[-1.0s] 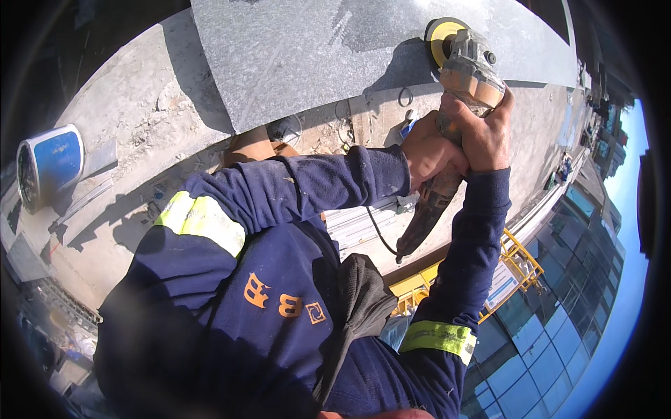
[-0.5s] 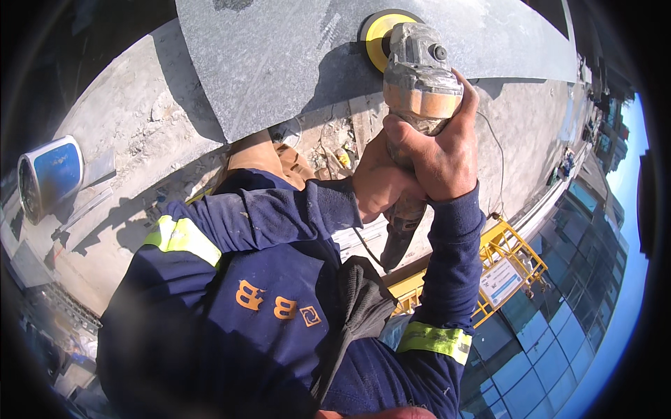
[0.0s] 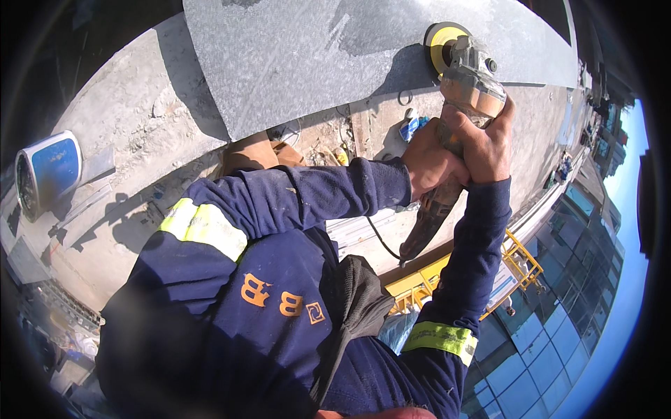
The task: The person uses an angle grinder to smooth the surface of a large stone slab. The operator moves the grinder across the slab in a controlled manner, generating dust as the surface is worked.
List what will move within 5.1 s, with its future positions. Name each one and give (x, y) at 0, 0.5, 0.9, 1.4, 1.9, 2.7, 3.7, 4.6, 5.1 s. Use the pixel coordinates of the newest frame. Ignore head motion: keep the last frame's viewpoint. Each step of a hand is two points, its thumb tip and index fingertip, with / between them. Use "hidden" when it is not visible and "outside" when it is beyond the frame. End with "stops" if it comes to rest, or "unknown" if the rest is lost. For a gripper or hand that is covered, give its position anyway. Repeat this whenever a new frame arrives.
angle grinder with yellow disc: (471, 100) (475, 95) (470, 93) (412, 112) (466, 96) (445, 106) (438, 104) (469, 90) (444, 105)
left hand: (468, 174)/(474, 148) (466, 170)/(476, 135) (470, 164)/(473, 139) (418, 197)/(426, 131) (456, 177)/(465, 140) (444, 189)/(453, 138) (437, 193)/(447, 131) (463, 172)/(470, 134) (438, 188)/(445, 134)
right hand: (448, 110)/(490, 84) (454, 99)/(493, 82) (451, 99)/(492, 81) (381, 130)/(445, 79) (439, 101)/(484, 81) (416, 113)/(474, 79) (411, 113)/(468, 74) (441, 97)/(488, 75) (417, 110)/(473, 80)

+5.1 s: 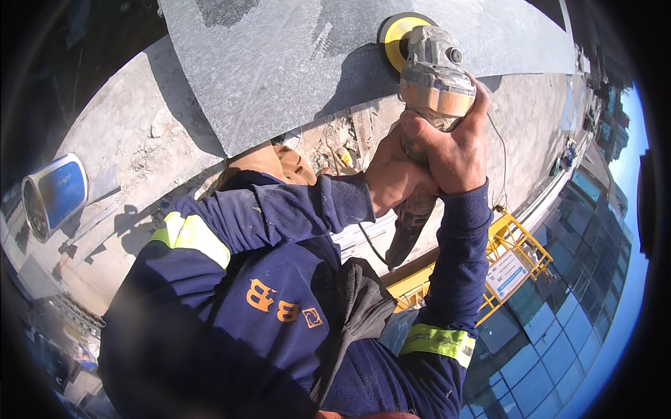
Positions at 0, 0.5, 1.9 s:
angle grinder with yellow disc: (436, 105) (450, 96) (440, 99)
left hand: (434, 188)/(440, 133) (442, 180)/(454, 140) (435, 184)/(443, 137)
right hand: (408, 112)/(464, 76) (421, 103)/(473, 73) (411, 110)/(466, 77)

